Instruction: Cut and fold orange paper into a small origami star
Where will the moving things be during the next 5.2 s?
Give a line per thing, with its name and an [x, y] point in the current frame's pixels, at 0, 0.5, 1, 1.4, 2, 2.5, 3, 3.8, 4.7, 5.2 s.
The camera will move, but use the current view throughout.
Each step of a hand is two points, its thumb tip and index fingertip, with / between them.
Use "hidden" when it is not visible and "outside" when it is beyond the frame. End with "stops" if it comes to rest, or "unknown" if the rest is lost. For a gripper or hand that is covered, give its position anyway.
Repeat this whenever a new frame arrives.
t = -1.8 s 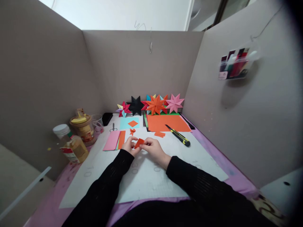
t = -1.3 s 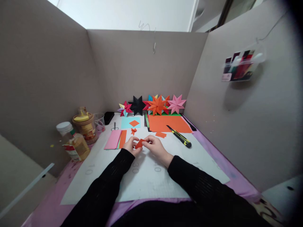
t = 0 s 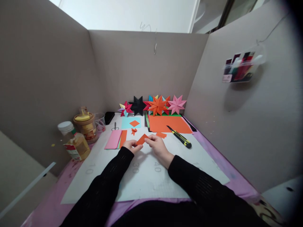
left hand: [143, 145]/[139, 148] [142, 142]/[140, 144] [143, 142]/[142, 146] [144, 144]/[142, 144] [144, 145]/[139, 143] [142, 144]/[140, 144] [139, 144]/[134, 138] [141, 144]/[138, 141] [141, 142]/[141, 137] [141, 141]/[142, 139]
right hand: [146, 139]/[148, 142] [146, 139]/[147, 142] [147, 141]/[146, 143] [146, 142]/[145, 143] [143, 143]/[144, 135] [145, 144]/[145, 136] [149, 146]/[142, 138] [145, 144]/[144, 145] [147, 140]/[147, 140] [147, 141]/[147, 141]

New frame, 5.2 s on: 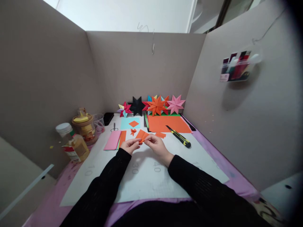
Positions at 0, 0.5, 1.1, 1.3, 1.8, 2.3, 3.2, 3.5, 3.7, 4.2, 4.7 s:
left hand: [140, 142]/[141, 139] [142, 143]/[140, 141] [144, 145]/[139, 143] [144, 145]/[140, 142] [144, 144]/[135, 139] [145, 144]/[135, 141] [145, 145]/[135, 142] stops
right hand: [146, 141]/[146, 141] [145, 141]/[147, 143] [145, 141]/[147, 142] [146, 140]/[148, 143] [145, 141]/[148, 144] [145, 141]/[147, 144] [146, 142]/[148, 144] [146, 141]/[149, 135] [143, 142]/[145, 140] [144, 143]/[146, 147] [146, 141]/[148, 145]

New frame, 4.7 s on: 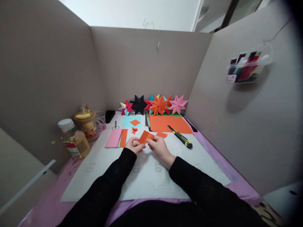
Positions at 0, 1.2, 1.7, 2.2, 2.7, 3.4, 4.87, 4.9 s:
small folded orange paper: [146, 137] [140, 134] [145, 142] [144, 140] [142, 135] [141, 135] [145, 149] [145, 150]
left hand: [147, 144]/[138, 141] [142, 140]/[141, 142] [141, 145]/[144, 138] [145, 147]/[145, 143] [143, 142]/[141, 141] [143, 140]/[139, 142] [147, 147]/[143, 142] [148, 147]/[143, 143]
right hand: [148, 140]/[150, 144] [152, 134]/[152, 139] [148, 145]/[146, 146] [148, 141]/[151, 140] [148, 143]/[145, 139] [147, 139]/[146, 139] [148, 142]/[147, 144] [147, 142]/[147, 143]

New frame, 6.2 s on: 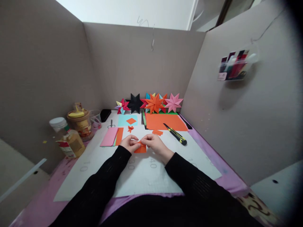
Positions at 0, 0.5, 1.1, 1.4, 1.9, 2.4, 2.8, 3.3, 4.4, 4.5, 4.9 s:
small folded orange paper: [141, 148] [141, 147] [137, 145] [141, 144] [140, 142] [136, 146] [135, 143] [134, 147] stops
left hand: [143, 144]/[137, 141] [142, 144]/[137, 140] [139, 141]/[135, 139] [140, 148]/[137, 137] [142, 143]/[138, 136] [137, 138]/[136, 143] [136, 136]/[134, 135] [130, 144]/[133, 139] [132, 149]/[130, 151] stops
right hand: [142, 141]/[141, 143] [142, 140]/[142, 142] [142, 145]/[139, 137] [145, 140]/[143, 139] [143, 139]/[145, 140] [144, 141]/[142, 136] [142, 145]/[139, 146] [139, 149]/[137, 150] [138, 147]/[138, 149] stops

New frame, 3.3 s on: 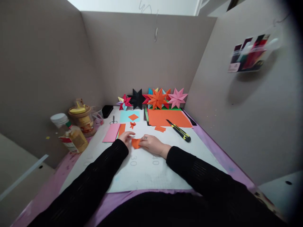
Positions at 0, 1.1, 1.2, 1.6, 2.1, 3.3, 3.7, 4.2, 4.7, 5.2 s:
left hand: [132, 140]/[135, 135] [134, 145]/[132, 147] [134, 145]/[132, 146] [134, 145]/[132, 146] [135, 145]/[132, 146] [134, 145]/[132, 147] [134, 145]/[132, 147] [134, 145]/[133, 145] [136, 150]/[138, 148] [135, 152]/[138, 153]

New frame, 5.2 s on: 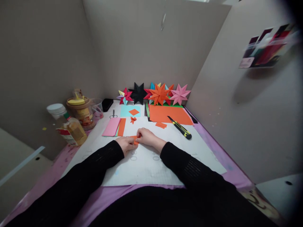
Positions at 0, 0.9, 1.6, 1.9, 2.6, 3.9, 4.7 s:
left hand: [135, 147]/[138, 148] [136, 153]/[137, 144] [136, 153]/[137, 145] [136, 152]/[137, 145] [132, 148]/[134, 143] [134, 136]/[131, 138] [141, 139]/[136, 136]
right hand: [137, 141]/[138, 138] [137, 141]/[138, 137] [142, 137]/[143, 134] [144, 136]/[143, 134] [141, 146]/[135, 146] [141, 141]/[141, 128] [142, 137]/[141, 135]

